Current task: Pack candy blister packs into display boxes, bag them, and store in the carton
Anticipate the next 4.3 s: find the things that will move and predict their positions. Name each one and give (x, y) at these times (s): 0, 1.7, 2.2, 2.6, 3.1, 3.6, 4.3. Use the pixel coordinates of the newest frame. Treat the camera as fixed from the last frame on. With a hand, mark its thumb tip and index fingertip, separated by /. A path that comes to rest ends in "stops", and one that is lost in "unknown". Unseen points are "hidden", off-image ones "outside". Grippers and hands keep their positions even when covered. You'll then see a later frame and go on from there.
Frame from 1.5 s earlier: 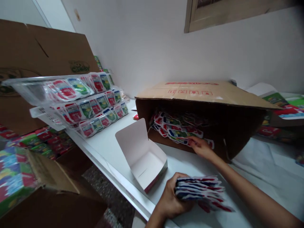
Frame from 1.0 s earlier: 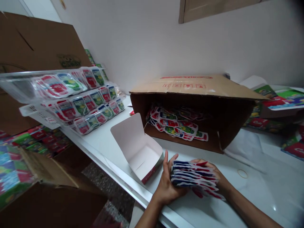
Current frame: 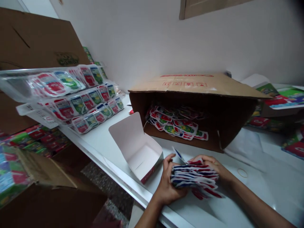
right hand: (199, 163)/(194, 166) (201, 153)/(193, 153) (192, 132)/(187, 132) (191, 164)/(194, 169) (176, 124)/(172, 122) (208, 160)/(200, 164) (189, 131)/(184, 131)

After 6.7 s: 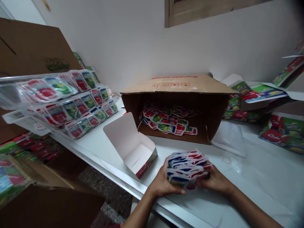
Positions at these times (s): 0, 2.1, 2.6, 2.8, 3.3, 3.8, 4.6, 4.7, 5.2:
stack of candy blister packs: (188, 168) (130, 149) (132, 156) (131, 156) (136, 154) (144, 158) (161, 167) (161, 169) (169, 171)
Cola and Sprite display box: (140, 156) (140, 156) (140, 156) (140, 156) (142, 161) (149, 164) (170, 179) (169, 177) (173, 176)
left hand: (186, 193)/(178, 155) (134, 142)/(135, 143) (125, 160)/(119, 155) (125, 158)/(109, 152) (126, 155)/(123, 149) (142, 194)/(133, 175) (139, 191)/(146, 174) (137, 176)/(143, 166) (160, 166)/(165, 159)

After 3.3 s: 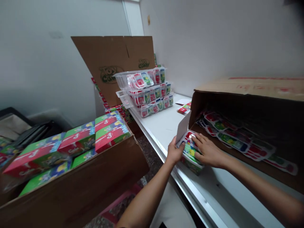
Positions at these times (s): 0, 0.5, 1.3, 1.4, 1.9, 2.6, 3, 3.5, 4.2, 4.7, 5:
stack of candy blister packs: (191, 147) (202, 155) (230, 176) (230, 178) (240, 187) (233, 182) (231, 183) (225, 178) (232, 183) hidden hidden
Cola and Sprite display box: (192, 156) (202, 163) (228, 193) (228, 191) (235, 194) (228, 190) (228, 192) (224, 188) (228, 192) (229, 185) (230, 186)
left hand: (187, 143)/(183, 136) (202, 186)/(192, 163) (203, 181)/(205, 171) (201, 167)/(202, 162) (231, 174)/(239, 170) (224, 159)/(224, 148) (218, 166)/(209, 153) (212, 162)/(208, 154) (217, 167)/(214, 170) (219, 182)/(213, 171) (221, 172)/(211, 152)
right hand: (195, 153)/(193, 138) (214, 175)/(197, 152) (221, 194)/(207, 170) (224, 199)/(209, 167) (271, 186)/(265, 175) (256, 189)/(245, 180) (253, 189)/(245, 175) (226, 189)/(211, 175) (252, 191)/(248, 190) (254, 197)/(264, 182) (254, 199)/(248, 181)

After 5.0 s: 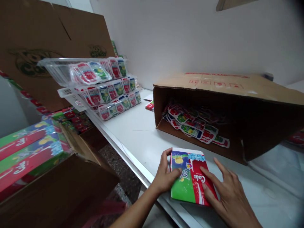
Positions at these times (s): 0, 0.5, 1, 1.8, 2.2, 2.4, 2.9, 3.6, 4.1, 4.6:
Cola and Sprite display box: (191, 177) (192, 181) (192, 181) (193, 181) (193, 181) (193, 180) (197, 195) (202, 177) (210, 185) (210, 185)
left hand: (181, 171)/(173, 151) (180, 167)/(173, 150) (182, 165)/(175, 150) (181, 154)/(180, 153) (183, 152)/(184, 154) (184, 152)/(185, 157) (189, 158)/(190, 157) (217, 164)/(214, 159) (221, 167)/(217, 159) (287, 192)/(250, 164)
right hand: (207, 186)/(202, 170) (183, 161)/(179, 153) (184, 158)/(180, 156) (199, 157)/(196, 158) (194, 154)/(194, 156) (194, 153)/(193, 153) (229, 171)/(219, 171) outside outside (267, 152)/(257, 144)

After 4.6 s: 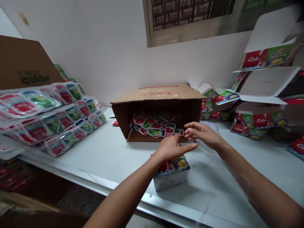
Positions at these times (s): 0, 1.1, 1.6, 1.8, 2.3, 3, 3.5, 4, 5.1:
clear plastic bag: (219, 158) (204, 162) (169, 123) (166, 121) (165, 129) (167, 127) (164, 130) (156, 124) (154, 124)
left hand: (196, 147)/(186, 141) (189, 143)/(183, 138) (164, 126)/(162, 121) (161, 129)/(157, 120) (155, 132)/(153, 135) (156, 135)/(152, 139) (153, 130)/(153, 131) (147, 131)/(152, 135) (143, 127)/(142, 132)
right hand: (186, 130)/(185, 127) (195, 148)/(193, 151) (180, 128)/(191, 119) (180, 124)/(177, 127) (176, 123)/(175, 125) (176, 117)/(174, 115) (175, 119)/(175, 120) (168, 125)/(167, 124) (164, 130)/(163, 131)

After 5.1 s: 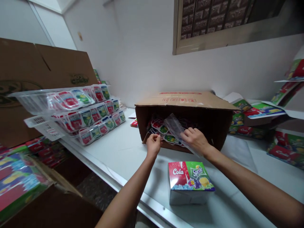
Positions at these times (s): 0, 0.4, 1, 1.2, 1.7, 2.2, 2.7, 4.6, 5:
clear plastic bag: (177, 130) (176, 142) (182, 136) (186, 143) (192, 156) (219, 198) (197, 191) (207, 191) (212, 203)
left hand: (164, 130)/(161, 135) (172, 143)/(166, 137) (170, 144)/(171, 142) (173, 151)/(174, 148) (172, 191)/(179, 186) (185, 204)/(169, 173) (179, 193)/(167, 161) (185, 193)/(174, 157) (186, 196)/(175, 158)
right hand: (184, 137)/(183, 138) (184, 137)/(181, 136) (194, 145)/(188, 145) (206, 160)/(198, 156) (222, 188)/(213, 187) unknown

